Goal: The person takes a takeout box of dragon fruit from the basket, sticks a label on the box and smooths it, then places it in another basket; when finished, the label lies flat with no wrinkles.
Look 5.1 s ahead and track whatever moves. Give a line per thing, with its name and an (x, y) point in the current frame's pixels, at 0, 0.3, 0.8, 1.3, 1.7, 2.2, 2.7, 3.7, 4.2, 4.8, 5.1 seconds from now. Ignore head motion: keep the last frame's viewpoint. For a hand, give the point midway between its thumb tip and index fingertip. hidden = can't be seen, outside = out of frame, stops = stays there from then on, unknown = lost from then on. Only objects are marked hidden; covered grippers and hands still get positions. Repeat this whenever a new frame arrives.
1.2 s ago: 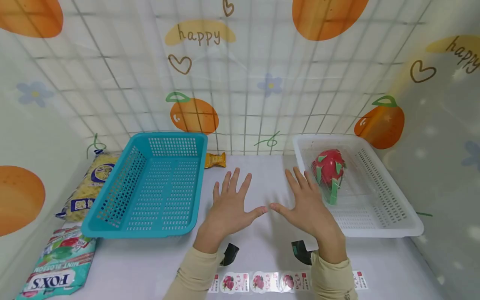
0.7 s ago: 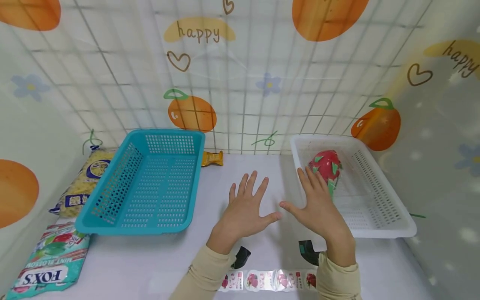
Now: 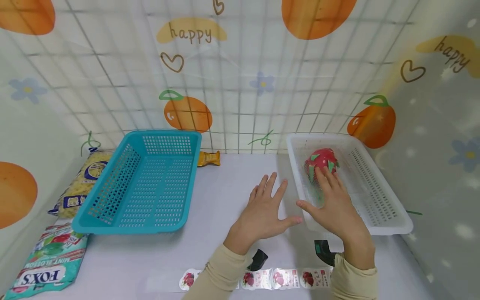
left hand: (292, 198) (307, 197) (319, 197) (330, 195) (333, 192) (336, 191) (334, 187) (327, 188) stops
right hand: (304, 184) (319, 184) (341, 187) (351, 186) (353, 184) (356, 185) (354, 187) stops

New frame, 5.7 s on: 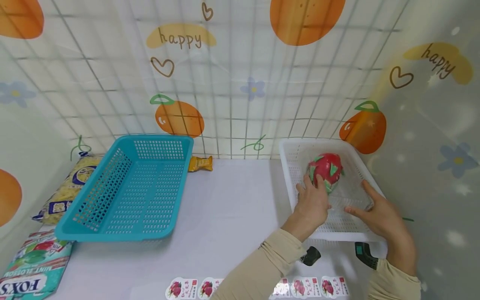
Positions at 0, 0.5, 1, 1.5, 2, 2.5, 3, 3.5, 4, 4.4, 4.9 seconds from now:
clear takeout box of dragon fruit: (334, 180) (335, 176) (335, 174) (329, 171) (316, 171) (300, 173) (287, 172) (271, 174) (260, 177) (251, 180) (248, 180)
left hand: (322, 188) (324, 184) (323, 183) (316, 182) (303, 182) (287, 186) (274, 188) (259, 191) (247, 195) (238, 197) (234, 198)
right hand: (352, 193) (351, 192) (351, 191) (346, 189) (334, 189) (318, 192) (305, 192) (290, 194) (278, 197) (269, 198) (264, 199)

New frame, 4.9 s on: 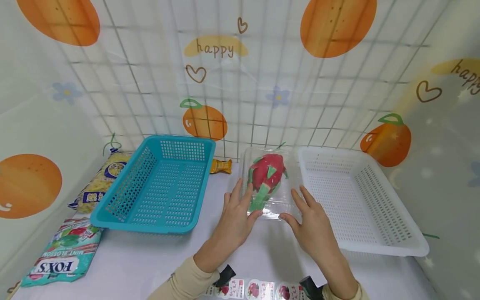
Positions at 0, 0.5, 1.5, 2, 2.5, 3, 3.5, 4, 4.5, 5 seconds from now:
clear takeout box of dragon fruit: (270, 182) (267, 183) (263, 190) (262, 190) (261, 188) stops
right hand: (285, 203) (281, 202) (278, 205) (277, 205) (274, 205) stops

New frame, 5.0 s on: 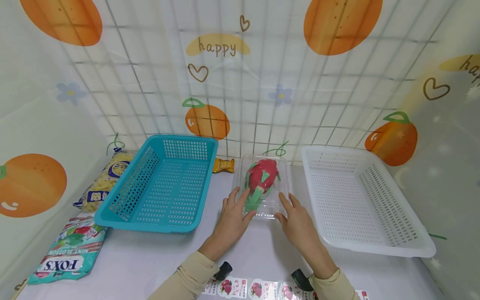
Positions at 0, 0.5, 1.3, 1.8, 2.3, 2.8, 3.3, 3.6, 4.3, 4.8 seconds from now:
dragon fruit label sticker: hidden hidden (203, 284) (203, 284) (203, 284) (203, 284) (203, 284) (202, 285) (205, 281) (207, 273)
left hand: (251, 201) (250, 201) (231, 222) (214, 244) (190, 262) (186, 264) stops
right hand: (276, 204) (276, 204) (272, 205) (241, 229) (215, 258) (192, 279) (193, 279) (193, 279) (195, 277) (201, 259)

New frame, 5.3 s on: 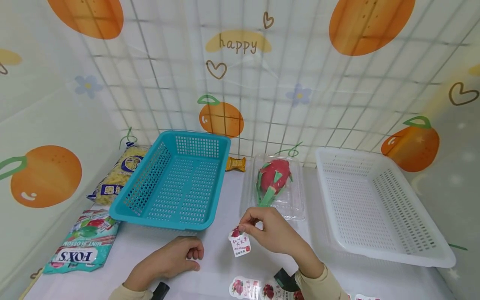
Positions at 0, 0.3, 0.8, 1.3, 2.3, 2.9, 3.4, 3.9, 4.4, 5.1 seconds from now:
dragon fruit label sticker: (239, 242) (251, 224) (265, 210) (270, 208) (275, 200) (277, 187) (281, 184) (280, 180) (280, 178) (280, 175)
left hand: (199, 264) (199, 264) (216, 263) (236, 240) (275, 189) (276, 177) (279, 171) (277, 168) (276, 166) (276, 164)
right hand: (238, 230) (252, 214) (268, 203) (273, 200) (279, 194) (279, 196) (283, 194) (282, 191) (282, 190) (283, 185)

